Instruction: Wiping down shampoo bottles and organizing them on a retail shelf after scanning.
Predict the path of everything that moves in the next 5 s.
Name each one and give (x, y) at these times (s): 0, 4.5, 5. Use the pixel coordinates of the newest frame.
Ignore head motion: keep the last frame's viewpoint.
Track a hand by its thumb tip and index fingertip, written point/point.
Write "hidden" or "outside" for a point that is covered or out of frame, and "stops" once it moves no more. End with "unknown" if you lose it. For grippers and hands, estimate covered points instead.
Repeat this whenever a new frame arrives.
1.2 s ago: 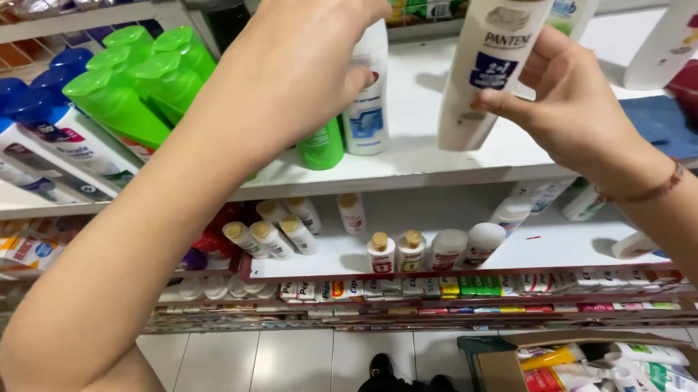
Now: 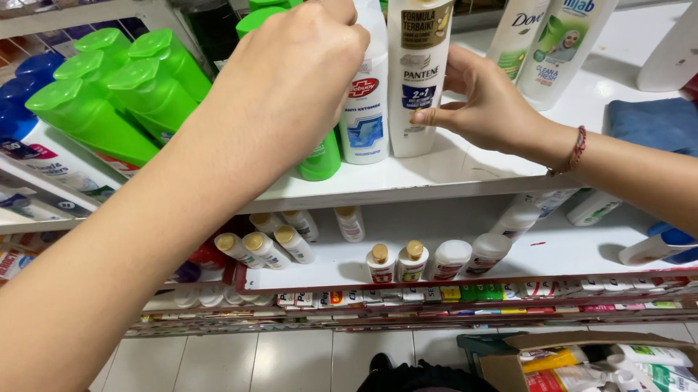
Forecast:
white Pantene 2-in-1 bottle with blue and gold label: (418, 76) (428, 54) (428, 54)
white Pantene bottle with pink label: (674, 52) (678, 17) (520, 45)
black Sunsilk bottle: hidden (627, 8) (524, 234)
left hand: (332, 66)/(337, 58) outside (487, 292)/(561, 106)
right hand: (415, 119)/(412, 70) (647, 61)/outside (507, 92)/(508, 32)

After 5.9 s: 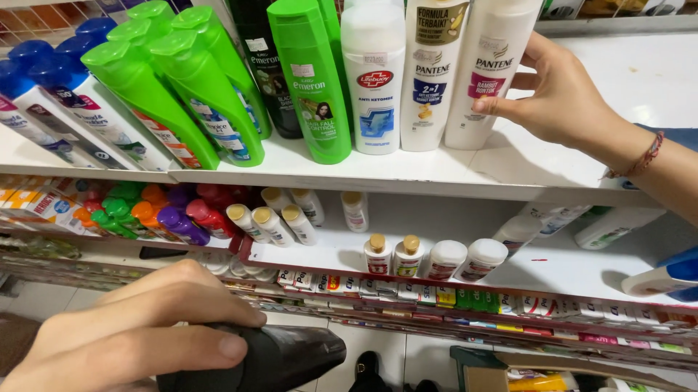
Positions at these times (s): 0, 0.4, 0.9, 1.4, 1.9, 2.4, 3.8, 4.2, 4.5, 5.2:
white Pantene bottle with pink label: (490, 68) (534, 117) stops
black Sunsilk bottle: (262, 357) (369, 315) outside outside hidden hidden hidden hidden hidden hidden
blue cloth: (671, 142) (671, 142) (671, 142) (683, 180) (654, 159) (684, 76) (475, 354) (483, 360) (518, 373) outside
cardboard box of toiletries: (556, 381) (556, 381) (556, 381) (556, 381) (556, 381) (556, 381) outside outside outside outside
left hand: (180, 386)/(240, 334) (383, 352)/(363, 253) outside outside (684, 124)/outside outside (484, 378)/(491, 351) (490, 386)/(497, 358) outside/(532, 368) outside/(590, 391)
right hand: (475, 110)/(480, 50) (482, 239)/(474, 121) outside outside outside outside outside outside outside outside

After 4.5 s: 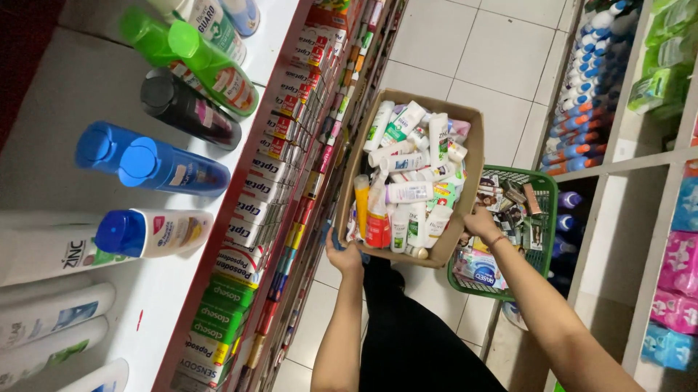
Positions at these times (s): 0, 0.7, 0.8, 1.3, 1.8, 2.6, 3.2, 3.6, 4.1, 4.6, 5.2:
blue cloth: (336, 238) (358, 196) (367, 206) (326, 306) outside outside outside outside outside outside outside
cardboard box of toiletries: (412, 180) (435, 128) (435, 129) (197, 262) stops
left hand: (353, 241)/(332, 227) (369, 190)/(356, 184) (364, 198)/(352, 192) (324, 332)/(309, 306) outside outside outside outside outside outside outside
right hand: (461, 212)/(460, 212) (479, 170)/(486, 164) (480, 171)/(487, 167) (430, 196)/(428, 184) (185, 153)/(103, 162) outside outside outside outside outside outside

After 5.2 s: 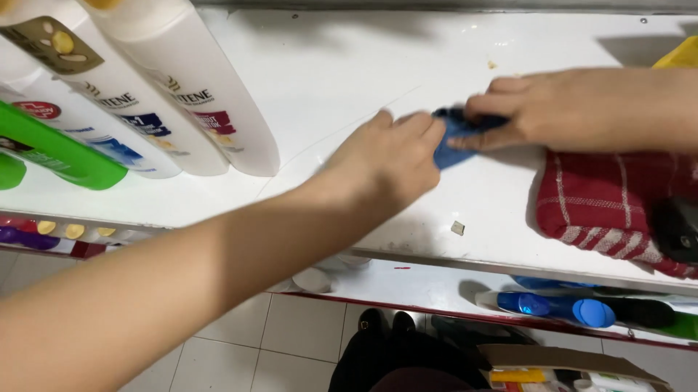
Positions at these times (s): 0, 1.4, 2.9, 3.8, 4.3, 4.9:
blue cloth: (453, 136) (463, 220) (441, 248) (512, 144) (527, 96) (527, 96)
left hand: (394, 172)/(400, 161) (407, 246)/(418, 247) (375, 288)/(374, 270) (469, 180)/(521, 116) (691, 135)/outside outside
right hand: (535, 139)/(471, 139) (539, 255)/(488, 258) (511, 286)/(472, 260) outside outside outside

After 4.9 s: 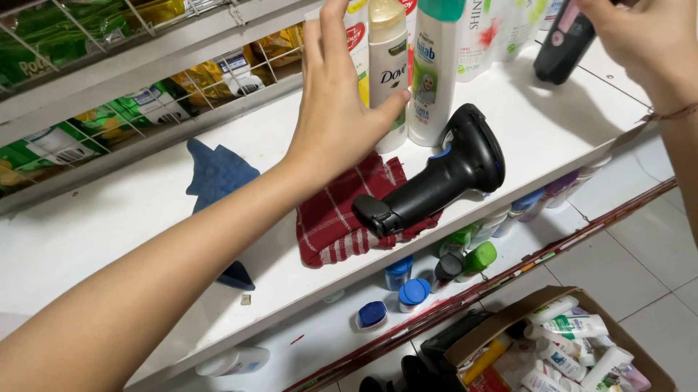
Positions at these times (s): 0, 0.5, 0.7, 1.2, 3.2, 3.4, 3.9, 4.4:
black Sunsilk bottle: (569, 38) (581, 39) (587, 44) (589, 42) hidden hidden hidden hidden
blue cloth: (221, 191) (221, 191) (221, 191) (221, 191) (224, 220) (211, 203) (244, 118) (292, 189)
red checked cloth: (344, 212) (344, 212) (344, 212) (344, 212) (381, 195) (381, 199) (408, 134) (392, 122)
black barcode scanner: (438, 180) (438, 180) (438, 180) (486, 151) (513, 126) (513, 126) hidden hidden
left hand: (400, 93)/outside (396, 102)/(356, 63) (392, 147)/(359, 148) (473, 197)/(447, 171) (281, 221)/(254, 193) (249, 238)/(236, 196) (273, 108)/(265, 100) (330, 224)/(335, 218)
right hand: (587, 8)/(579, 7) outside/(604, 14) (600, 14)/(600, 11) (599, 6)/(599, 12) (411, 203)/(369, 128) (391, 215)/(341, 189) (417, 137)/(377, 121) (359, 208)/(320, 179)

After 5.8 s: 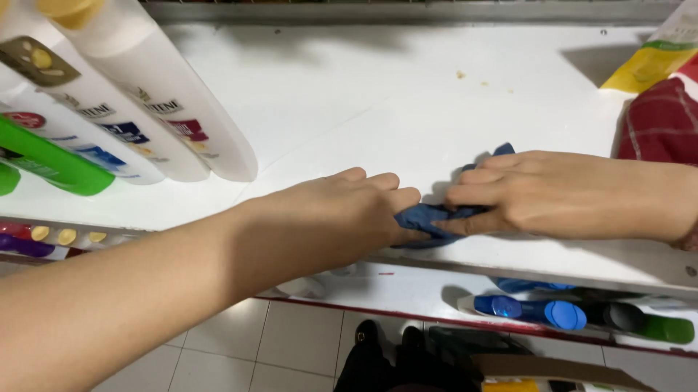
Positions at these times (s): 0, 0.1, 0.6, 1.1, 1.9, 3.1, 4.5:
blue cloth: (438, 216) (431, 170) (435, 201) (444, 146) (449, 219) (454, 248) (412, 248)
left hand: (371, 230)/(415, 228) (374, 202)/(409, 196) (363, 212)/(424, 231) (399, 169)/(437, 154) (354, 256)/(449, 246) (434, 311)/(477, 270) (372, 295)/(409, 269)
right hand: (502, 219)/(446, 217) (476, 181)/(427, 175) (482, 202)/(432, 199) (494, 154)/(450, 142) (545, 232)/(469, 230) (575, 307)/(526, 250) (521, 300)/(473, 279)

